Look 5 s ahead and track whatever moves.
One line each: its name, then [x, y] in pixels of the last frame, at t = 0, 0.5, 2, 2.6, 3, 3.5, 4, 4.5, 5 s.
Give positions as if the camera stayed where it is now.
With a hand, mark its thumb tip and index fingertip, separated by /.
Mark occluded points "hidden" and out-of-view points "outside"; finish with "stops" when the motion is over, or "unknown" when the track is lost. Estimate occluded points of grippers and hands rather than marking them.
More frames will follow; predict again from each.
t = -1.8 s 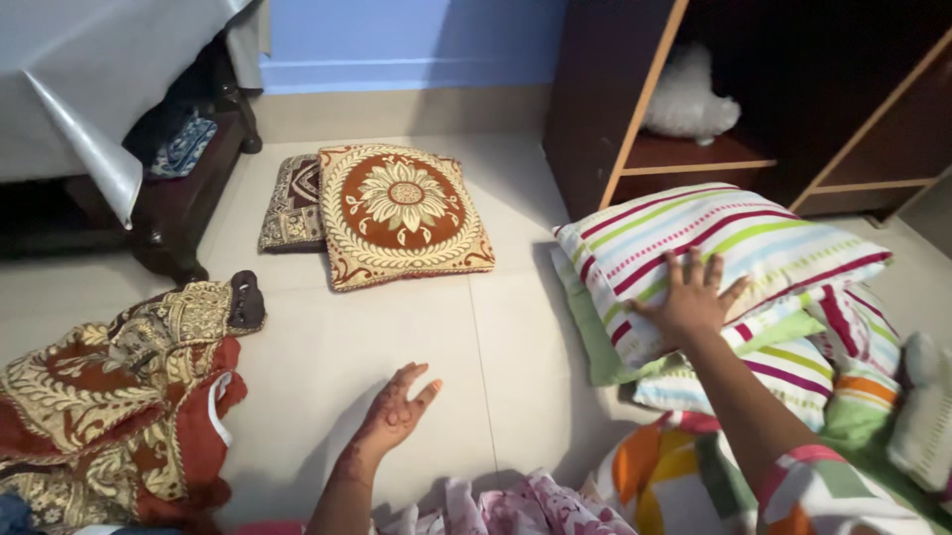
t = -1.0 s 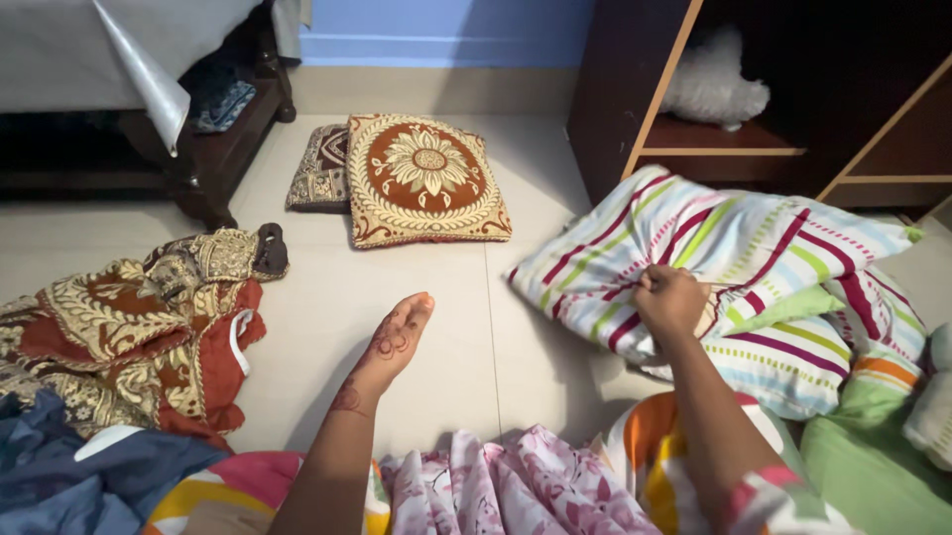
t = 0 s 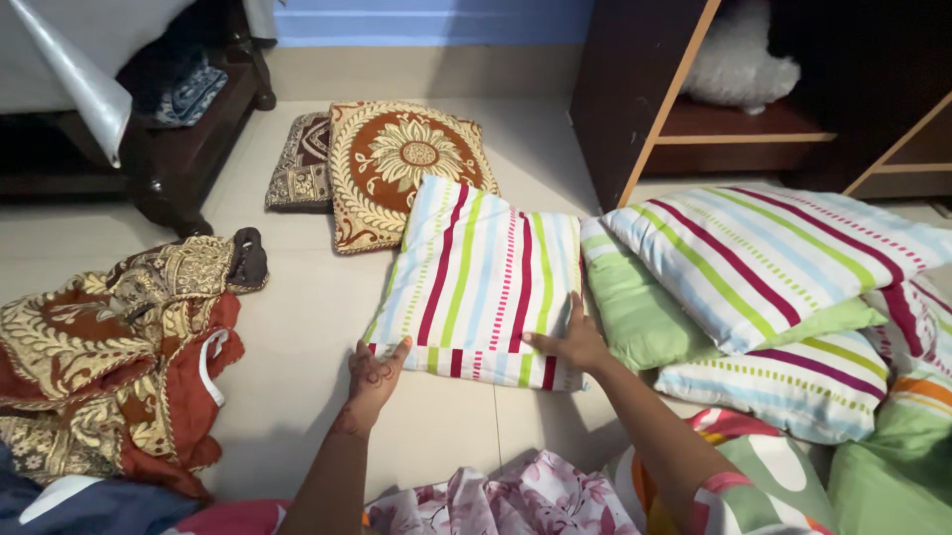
white striped cushion: [479, 285] [479, 291] [476, 335] [471, 368] [471, 368] [463, 347] [454, 337] [461, 348] [466, 351]
rust and gold sunflower cushion cover: [149, 404] [149, 404] [149, 404] [149, 404] [149, 404] [149, 404] [149, 404] [149, 404] [152, 372]
left hand: [403, 358]/[404, 335] [388, 336]/[337, 320] [399, 353]/[394, 367] [306, 328]/[320, 313] [458, 354]/[447, 320] [441, 330]/[425, 293] [427, 310]/[381, 290] [282, 309]/[232, 301] [204, 338]/[159, 342]
right hand: [530, 340]/[580, 295] [555, 363]/[550, 328] [546, 322]/[546, 310] [605, 294]/[581, 276] [459, 358]/[459, 321] [461, 316]/[464, 283] [493, 287]/[533, 268] [539, 320]/[565, 305] [541, 325]/[567, 309]

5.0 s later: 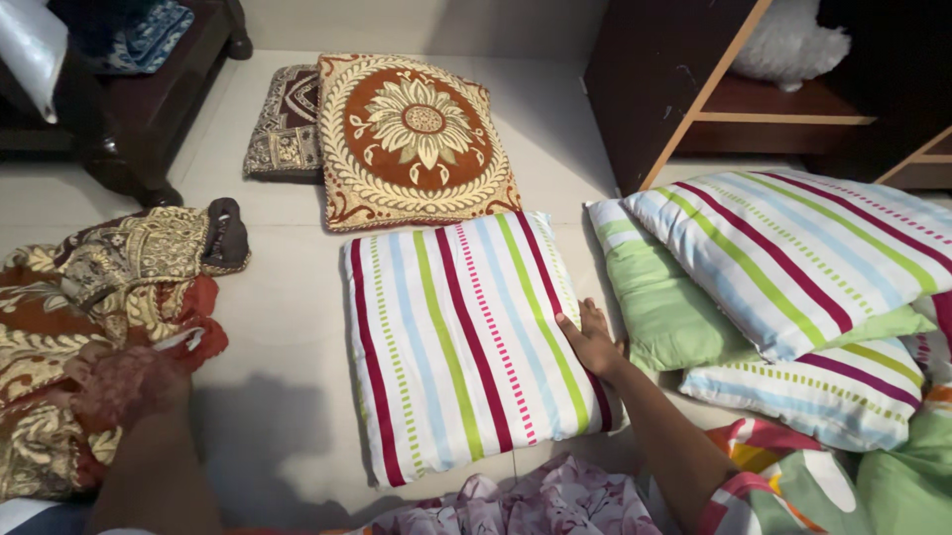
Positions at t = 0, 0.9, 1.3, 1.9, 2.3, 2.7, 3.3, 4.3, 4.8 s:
white striped cushion: [476, 345] [476, 343] [493, 366] [493, 366] [493, 366] [493, 366] [493, 366] [512, 340] [523, 327]
rust and gold sunflower cushion cover: [126, 372] [290, 287] [351, 320] [351, 221] [365, 186] [299, 129] [384, 220] [370, 212] [378, 198]
left hand: [187, 334]/[134, 339] [259, 178]/[266, 151] [383, 252]/[379, 193] [278, 280]/[187, 184] [239, 229]/[187, 221] [185, 160]/[144, 129] [334, 325]/[318, 280] [348, 279]/[327, 245] [364, 266]/[347, 248]
right hand: [558, 318]/[581, 299] [557, 336]/[571, 305] [501, 323]/[491, 303] [455, 182]/[448, 135] [461, 157]/[502, 115] [433, 76]/[448, 27] [466, 295]/[473, 265] [427, 357]/[407, 307] [493, 319]/[473, 286]

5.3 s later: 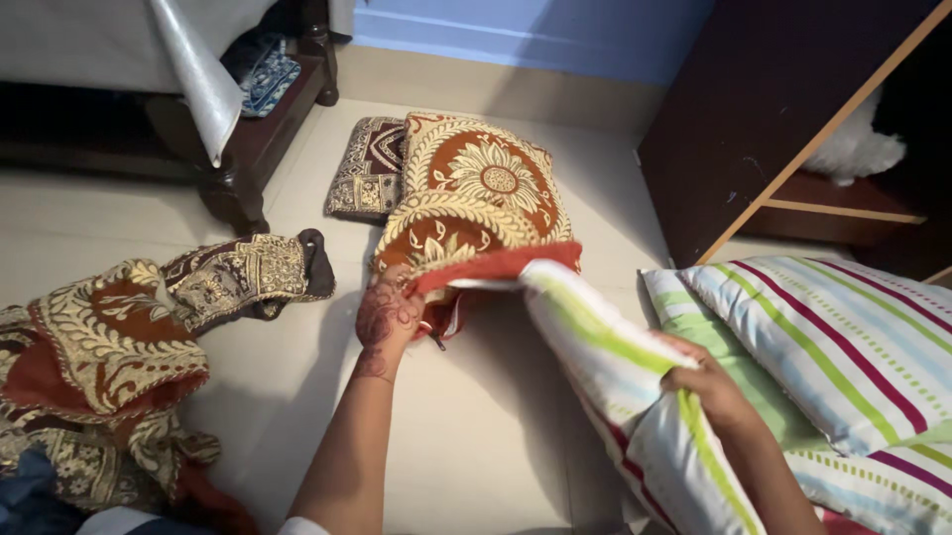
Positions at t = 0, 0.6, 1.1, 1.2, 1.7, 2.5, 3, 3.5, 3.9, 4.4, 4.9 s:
white striped cushion: [654, 416] [592, 408] [596, 416] [584, 418] [551, 432] [536, 440] [539, 463] [532, 468] [540, 469] [527, 452] [517, 453]
rust and gold sunflower cushion cover: [464, 253] [452, 265] [447, 290] [439, 298] [426, 319] [415, 304] [423, 313] [417, 322] [446, 333] [542, 310] [534, 309]
left hand: [422, 288]/[408, 269] [436, 308]/[420, 290] [460, 353]/[463, 334] [449, 383]/[458, 354] [504, 341]/[477, 325] [479, 265]/[474, 271] [533, 325]/[531, 317] [532, 319]/[529, 311] [542, 378]/[558, 346] [454, 357]/[453, 311] [437, 341]/[439, 324]
right hand: [672, 378]/[643, 337] [568, 385]/[559, 355] [512, 402]/[502, 365] [494, 425]/[484, 382] [575, 302]/[593, 289] [523, 394]/[518, 361] [497, 373]/[520, 372] [483, 408]/[497, 390] [489, 386]/[493, 357] [593, 361]/[589, 345] [594, 374]/[606, 361]

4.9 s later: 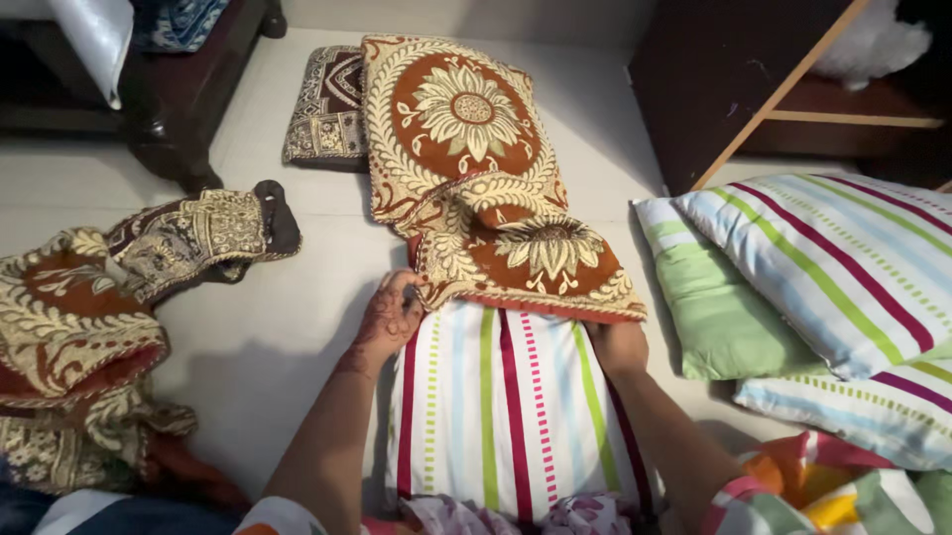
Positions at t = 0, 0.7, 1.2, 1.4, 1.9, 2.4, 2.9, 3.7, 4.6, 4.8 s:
white striped cushion: [515, 401] [521, 404] [523, 409] [544, 407] [580, 383] [594, 380] [575, 390] [554, 386] [743, 213] [686, 222]
rust and gold sunflower cushion cover: [524, 256] [539, 260] [527, 258] [539, 255] [530, 240] [522, 242] [512, 249] [506, 249] [561, 155] [520, 144]
left hand: [422, 295]/[423, 278] [426, 295]/[434, 283] [424, 291]/[429, 278] [425, 297]/[436, 279] [434, 272]/[434, 251] [467, 279]/[466, 256] [476, 307]/[471, 275] [441, 331]/[448, 299] [527, 281]/[516, 243] [441, 211]/[441, 194]
right hand: [590, 319]/[603, 305] [613, 333]/[633, 331] [412, 366]/[459, 310] [429, 369]/[478, 309] [533, 324]/[532, 297] [558, 308]/[560, 287] [494, 346]/[520, 293] [504, 344]/[506, 307] [797, 221]/[829, 129] [708, 285]/[720, 247]

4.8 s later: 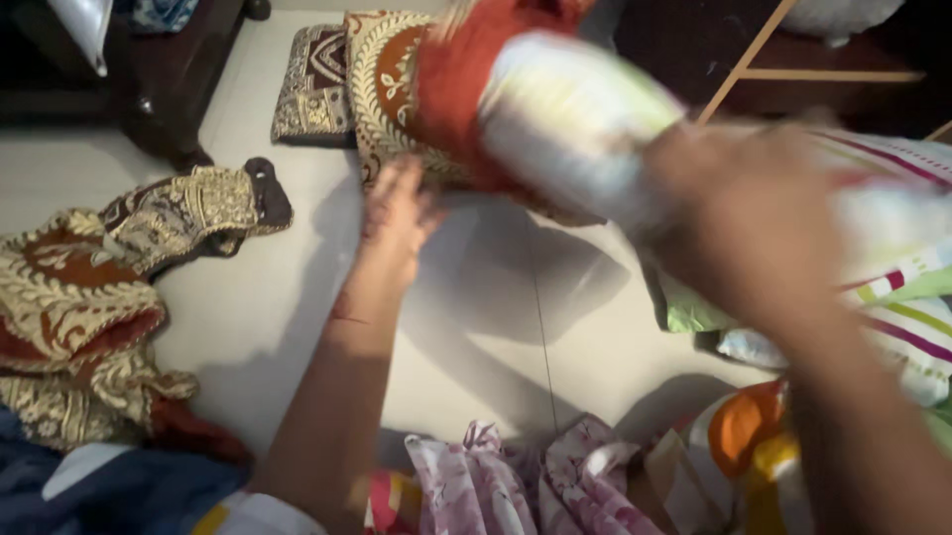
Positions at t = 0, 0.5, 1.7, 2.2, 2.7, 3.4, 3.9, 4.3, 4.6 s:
white striped cushion: [640, 156] [520, 338] [537, 330] [562, 326] [563, 324] [546, 337] stops
rust and gold sunflower cushion cover: [476, 82] [459, 184] [478, 184] [496, 181] [501, 179] [485, 182] [487, 189] [481, 192] [475, 193]
left hand: [412, 163]/[413, 150] [409, 278]/[402, 279] [441, 265]/[414, 269] [438, 277]/[417, 243] [450, 289]/[428, 257] [456, 275]/[454, 259] [460, 303]/[452, 276] [462, 296]/[449, 282] [467, 299]/[454, 275]
right hand: [658, 213]/[668, 174] [450, 434]/[428, 380] [430, 295]/[445, 263] [495, 243]/[501, 233] [496, 239]/[508, 231] [435, 311]/[444, 266] [454, 333]/[451, 312] [591, 292]/[644, 262] [588, 296]/[602, 295]

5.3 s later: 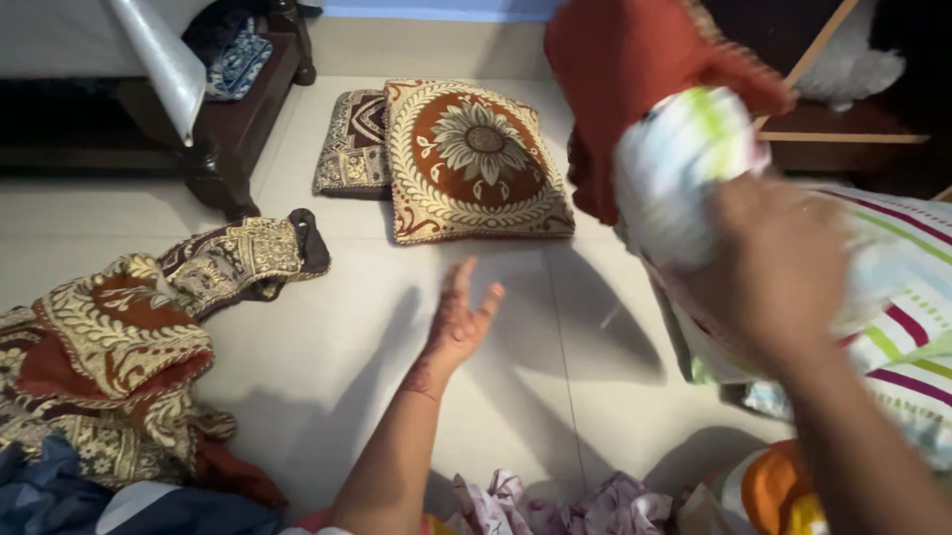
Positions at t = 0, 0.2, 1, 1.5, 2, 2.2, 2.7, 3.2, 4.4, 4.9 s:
white striped cushion: [707, 201] [601, 356] [577, 384] [579, 381] [583, 380] [581, 380] [587, 383] [584, 381] [574, 407] [568, 407]
rust and gold sunflower cushion cover: [640, 74] [501, 238] [454, 279] [453, 287] [458, 284] [456, 283] [455, 288] [470, 278] [514, 273] [512, 275]
left hand: [498, 293]/[467, 259] [409, 274]/[407, 273] [485, 359]/[461, 327] [460, 315]/[437, 324] [465, 339]/[462, 305] [470, 340]/[469, 291] [465, 323]/[465, 282] [498, 330]/[504, 298] [502, 334]/[504, 309] [534, 372]/[507, 325]
right hand: [697, 266]/[716, 213] [548, 439]/[537, 405] [506, 442]/[521, 380] [510, 443]/[526, 383] [509, 441]/[525, 379] [493, 428]/[504, 368] [475, 392]/[486, 341] [490, 332]/[504, 326] [567, 344]/[575, 328] [604, 354]/[609, 292]

